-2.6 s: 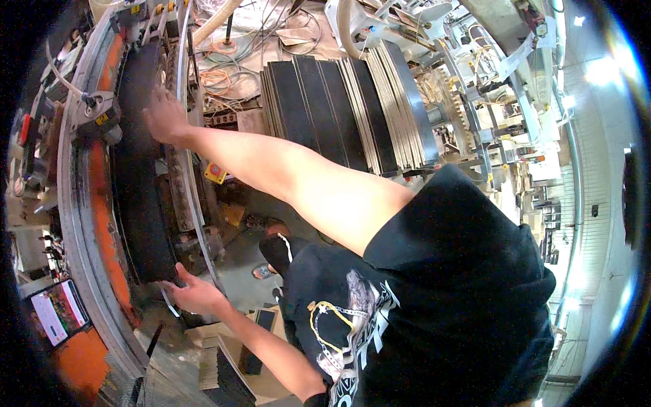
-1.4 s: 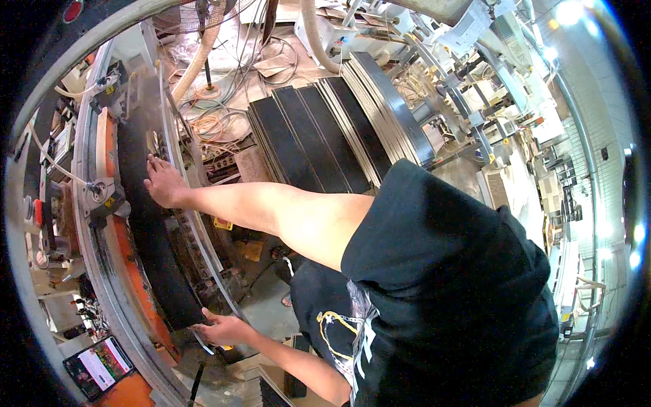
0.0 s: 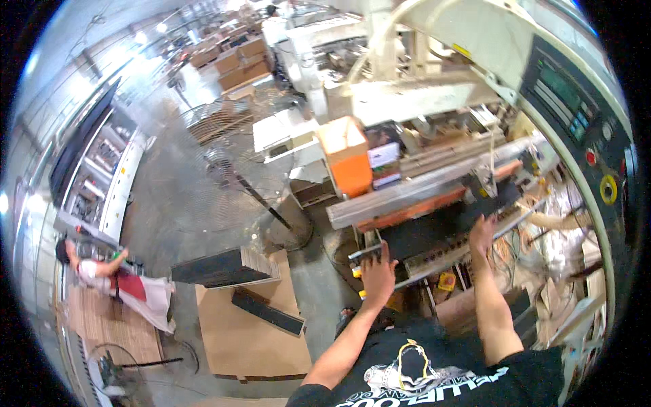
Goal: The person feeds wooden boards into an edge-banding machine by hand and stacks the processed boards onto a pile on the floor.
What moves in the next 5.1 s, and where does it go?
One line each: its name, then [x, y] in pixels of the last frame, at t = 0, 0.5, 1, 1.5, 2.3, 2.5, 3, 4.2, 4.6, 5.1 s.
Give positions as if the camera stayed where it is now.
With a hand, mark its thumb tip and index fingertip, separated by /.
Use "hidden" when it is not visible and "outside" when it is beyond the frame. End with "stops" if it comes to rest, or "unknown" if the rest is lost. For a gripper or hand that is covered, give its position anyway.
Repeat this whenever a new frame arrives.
long black laminated board: [448, 226] [444, 222] [438, 227] [462, 251] [511, 340] [516, 360] [506, 386] [507, 379] stops
left hand: [396, 262]/[384, 243] [401, 260]/[395, 241] [405, 262]/[403, 245] [398, 263]/[394, 249] [444, 358]/[442, 344] [451, 377]/[451, 361] [400, 342]/[398, 336] [301, 358]/[298, 360] [291, 361]/[289, 360] [311, 336]/[314, 341]
right hand: [481, 217]/[493, 215] [453, 236]/[450, 238] [464, 239]/[456, 246] [467, 268]/[464, 268] [479, 335]/[489, 349] [480, 345]/[494, 365] [480, 372]/[491, 386] [395, 362]/[399, 360] [378, 344]/[381, 340] [399, 363]/[405, 361]

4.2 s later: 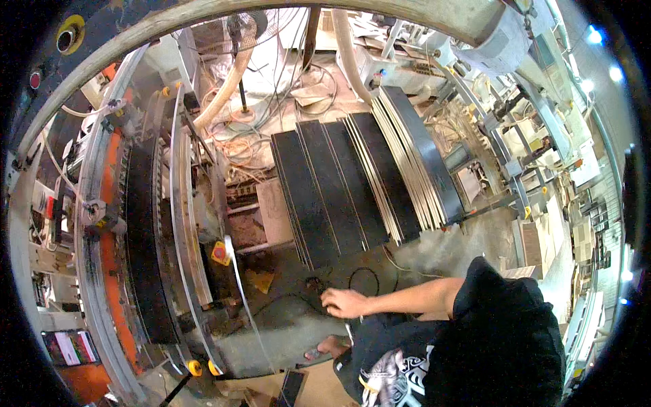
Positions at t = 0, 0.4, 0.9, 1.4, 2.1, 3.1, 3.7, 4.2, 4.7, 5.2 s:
long black laminated board: [290, 390] [290, 390] [290, 390] [281, 379] outside [170, 303] [144, 258] [145, 244] [143, 240] [144, 246]
left hand: [329, 387]/[333, 387] [337, 386]/[337, 387] [308, 359]/[313, 354] [295, 352]/[305, 351] [290, 387]/[290, 378] [212, 405]/[210, 406] [196, 353]/[178, 375] [188, 331]/[168, 351] [182, 340]/[175, 351] [185, 333]/[174, 346]
right hand: [327, 309]/[324, 303] [301, 331]/[296, 325] [327, 307]/[326, 297] [325, 331]/[321, 324] [279, 398]/[275, 385] [169, 191]/[169, 196] [141, 198]/[150, 194] [149, 195]/[158, 187] [149, 204]/[158, 181] [154, 198]/[161, 176]

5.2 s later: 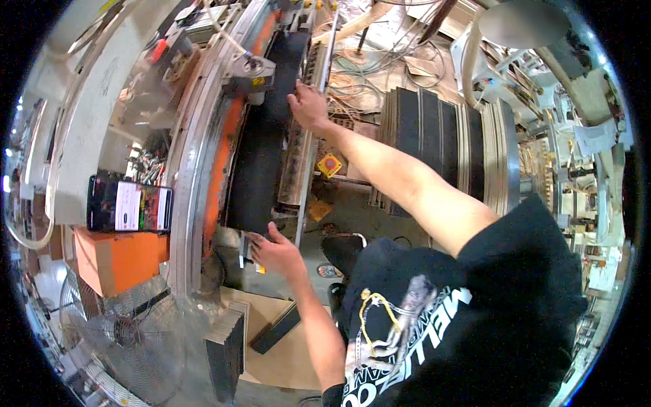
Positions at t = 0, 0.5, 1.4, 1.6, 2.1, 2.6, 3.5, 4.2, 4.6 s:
left hand: [267, 224]/[243, 233] [269, 221]/[240, 233] [262, 227]/[236, 236] [260, 228]/[235, 237] [253, 231]/[232, 240] [261, 231]/[238, 240] [262, 231]/[239, 241] [269, 223]/[243, 231] [273, 227]/[265, 214]
right hand: [287, 96]/[298, 81] [279, 100]/[295, 81] [274, 103]/[293, 82] [276, 103]/[294, 81] [272, 104]/[289, 83] [276, 106]/[292, 85] [276, 108]/[291, 86] [285, 102]/[297, 82] [287, 134]/[287, 134]

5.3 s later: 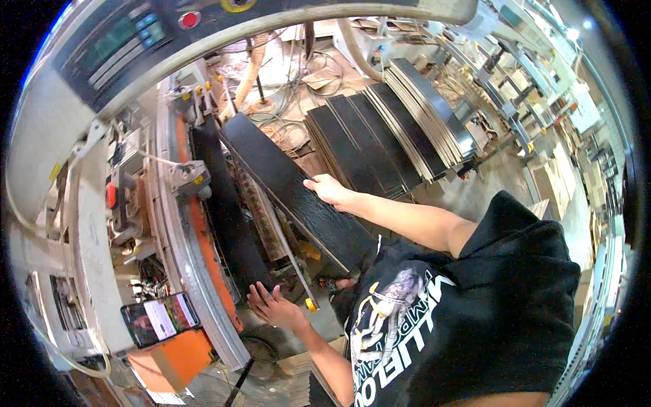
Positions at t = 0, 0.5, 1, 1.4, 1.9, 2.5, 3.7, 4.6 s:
long black laminated board: [295, 193] [342, 154] [410, 120] [410, 113] [410, 123] [394, 112] stops
left hand: [277, 286]/[260, 283] [334, 239]/[317, 235] [397, 192]/[389, 196] [343, 269]/[338, 272] [364, 344]/[369, 350] [374, 365]/[379, 366] [381, 325]/[381, 319] [375, 333]/[374, 320]
right hand: [303, 183]/[303, 189] [337, 169]/[336, 178] [372, 156]/[390, 137] [385, 149]/[395, 132] [388, 147]/[381, 136] [421, 186]/[415, 183] [347, 318]/[350, 309] [356, 330]/[347, 327]

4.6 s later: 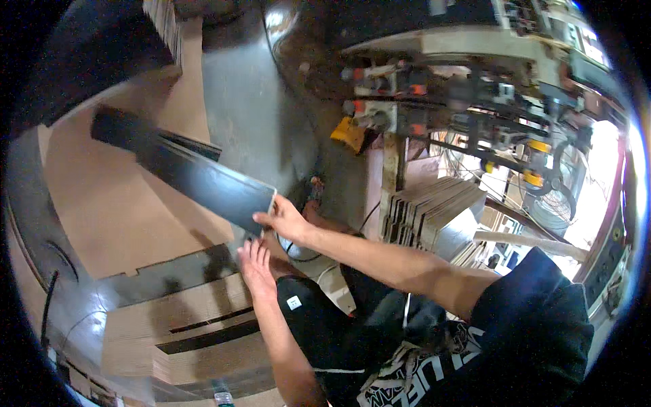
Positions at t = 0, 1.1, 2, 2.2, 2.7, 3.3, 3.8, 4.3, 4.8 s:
long black laminated board: [188, 175] [549, 157] [560, 151] [559, 150] [562, 160] [585, 179] [577, 168] [571, 165] [568, 160]
left hand: [239, 249]/[251, 239] [497, 109]/[462, 64] [542, 161]/[538, 117] [535, 154]/[528, 114] [543, 165]/[541, 127] [535, 174]/[536, 143] [536, 164]/[542, 132] [535, 160]/[541, 129] [533, 154]/[537, 122]
right hand: [256, 215]/[256, 192] [549, 169]/[539, 155] [549, 142]/[543, 146] [547, 143]/[543, 147] [547, 145]/[542, 149] [542, 156]/[541, 160] [538, 142]/[535, 145] stops

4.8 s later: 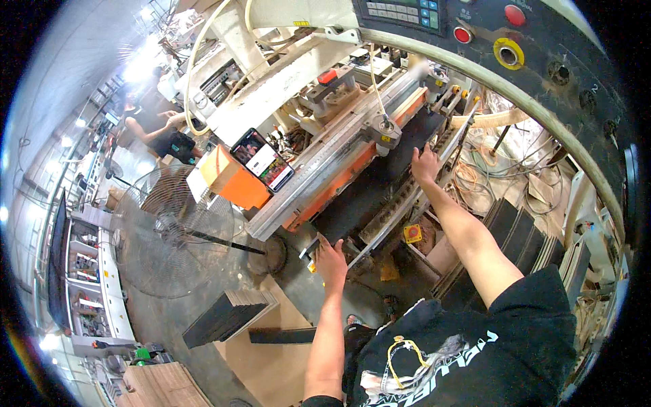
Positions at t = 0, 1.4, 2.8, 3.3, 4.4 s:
long black laminated board: [376, 181] [379, 181] [447, 227] [482, 239] [530, 298]
left hand: [340, 241]/[318, 235] [339, 242]/[318, 236] [341, 238]/[342, 225] [436, 268]/[425, 254] [343, 309]/[342, 311]
right hand: [415, 149]/[428, 145] [416, 151]/[428, 145] [469, 230]/[460, 236] [502, 238]/[489, 241] [509, 302]/[517, 289]

